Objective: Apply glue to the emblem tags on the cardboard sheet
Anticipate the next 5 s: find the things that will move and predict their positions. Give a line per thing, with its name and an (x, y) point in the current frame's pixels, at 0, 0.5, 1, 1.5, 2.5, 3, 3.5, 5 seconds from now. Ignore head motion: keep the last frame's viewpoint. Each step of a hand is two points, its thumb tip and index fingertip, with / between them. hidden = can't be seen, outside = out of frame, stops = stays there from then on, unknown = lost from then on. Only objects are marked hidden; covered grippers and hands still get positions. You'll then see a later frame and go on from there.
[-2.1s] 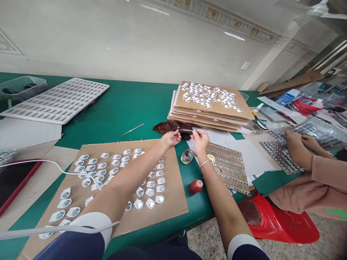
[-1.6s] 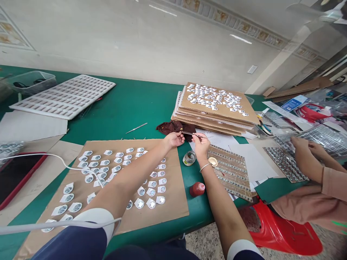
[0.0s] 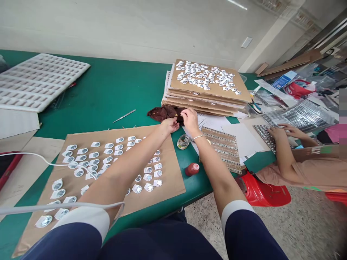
small glue nozzle tip: hidden (171, 114) hidden hidden (192, 119) (196, 136) (197, 143) (194, 148)
dark brown cloth: (164, 113) (164, 113) (155, 111) (155, 112) (162, 120) stops
right hand: (183, 114)/(181, 115) (186, 118)/(183, 117) (176, 117)/(174, 119) (176, 118)/(174, 119) (199, 118)/(198, 118) (202, 140)/(197, 137) (201, 147)/(195, 145) (197, 151)/(194, 152)

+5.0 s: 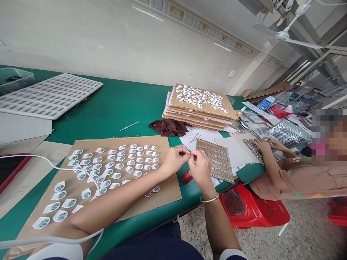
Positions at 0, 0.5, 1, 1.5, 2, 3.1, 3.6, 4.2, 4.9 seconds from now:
small glue nozzle tip: (190, 153) (191, 159) (191, 156) (191, 159) (192, 159) (192, 162) (194, 159) (195, 163) (196, 167)
left hand: (189, 155)/(190, 158) (192, 157)/(191, 158) (189, 158)/(191, 160) (191, 160)/(191, 160) (192, 159)/(191, 160) (193, 164)/(192, 164) (194, 161)/(194, 163) (192, 165)/(194, 166) (200, 169)/(197, 172)
right hand: (193, 156)/(190, 157) (194, 156)/(192, 159) (194, 159)/(190, 157) (194, 159)/(192, 160) (194, 161)/(191, 160) (195, 163)/(192, 166) (197, 162)/(193, 161) (198, 164)/(194, 164) (201, 169)/(198, 169)

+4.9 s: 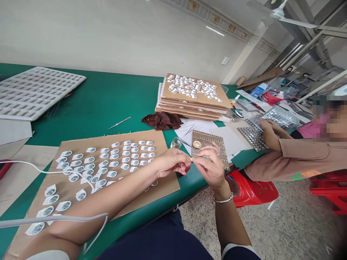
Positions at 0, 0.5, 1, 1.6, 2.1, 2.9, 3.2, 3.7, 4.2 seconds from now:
left hand: (195, 161)/(192, 163) (187, 170)/(185, 157) (188, 164)/(190, 163) (189, 164)/(189, 163) (189, 164)/(187, 163) (189, 164)/(184, 158) (189, 164)/(185, 157) (189, 162)/(185, 156) (190, 166)/(186, 160)
right hand: (196, 160)/(193, 161) (193, 166)/(192, 165) (191, 163)/(189, 164) (191, 163)/(189, 164) (191, 163)/(189, 164) (191, 165)/(187, 164) (190, 164)/(188, 164) (190, 165)/(187, 163) (188, 167)/(188, 166)

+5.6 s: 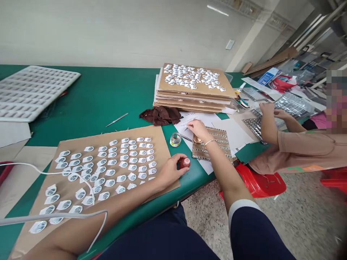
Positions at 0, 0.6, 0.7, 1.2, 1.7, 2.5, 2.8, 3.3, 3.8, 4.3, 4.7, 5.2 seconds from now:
red glue bottle: (184, 163) (184, 163) (184, 164) (184, 164) (185, 163) (187, 163) (186, 164) (186, 164) (188, 161) (189, 161) (188, 162) (188, 172)
small glue nozzle tip: hidden hidden hidden (190, 160) (188, 160) hidden hidden hidden hidden (193, 156) (197, 148) (200, 158)
left hand: (188, 169)/(188, 159) (188, 169)/(189, 160) (189, 169)/(189, 161) (190, 169)/(189, 162) (189, 169)/(189, 162) (190, 171)/(189, 161) (190, 172)/(190, 162) (190, 171)/(190, 161) (191, 168)/(191, 158) (195, 170)/(193, 159) (197, 164)/(197, 160) (197, 170)/(201, 173)
right hand: (189, 126)/(187, 127) (188, 126)/(185, 127) (192, 133)/(189, 133) (194, 159)/(194, 158) (191, 160)/(191, 161) (223, 164)/(225, 159) (190, 131)/(192, 124) (168, 124)/(168, 121) (211, 135)/(209, 133) (200, 158)/(196, 153) (200, 147)/(193, 146) (202, 154)/(200, 156)

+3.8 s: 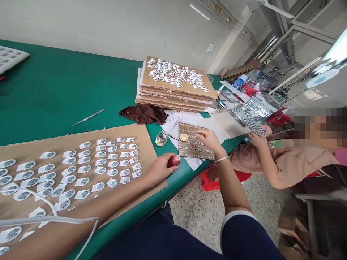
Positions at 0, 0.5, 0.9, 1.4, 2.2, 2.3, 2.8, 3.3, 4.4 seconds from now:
red glue bottle: (174, 161) (176, 161) (175, 162) (176, 172) (182, 163) (181, 161) (173, 159) stops
small glass jar: (161, 139) (161, 139) (161, 139) (161, 139) (161, 139) (161, 139) (161, 139) (161, 139) (154, 137)
gold jar lid: (184, 137) (184, 137) (184, 137) (184, 137) (184, 137) (184, 137) (183, 137) (182, 138) (158, 135)
small glue nozzle tip: hidden (180, 155) (184, 148) (187, 157) (187, 159) (187, 156) hidden hidden hidden
left hand: (177, 168)/(177, 157) (182, 169)/(180, 158) (185, 163)/(184, 160) (185, 169)/(188, 172) (188, 169)/(183, 167) (187, 166)/(182, 163) (172, 175)/(172, 155) (80, 158)/(83, 155) (164, 143)/(160, 136)
right hand: (196, 134)/(194, 133) (186, 157)/(182, 152) (187, 146)/(180, 146) (190, 154)/(187, 155) (191, 155)/(190, 156) (192, 154)/(189, 152) (167, 129)/(167, 123) (182, 141)/(180, 133) (157, 141)/(160, 132)

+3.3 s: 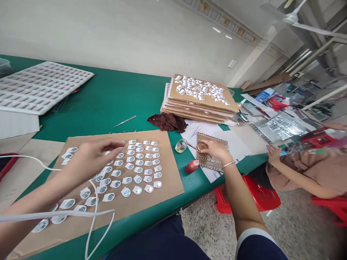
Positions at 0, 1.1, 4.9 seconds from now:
small glass jar: (181, 145) (175, 143) (193, 126)
gold jar lid: (202, 147) (180, 141) (195, 123)
left hand: (127, 150)/(126, 149) (185, 149)/(181, 142) unknown
right hand: (202, 150)/(200, 142) (180, 146)/(183, 139) unknown

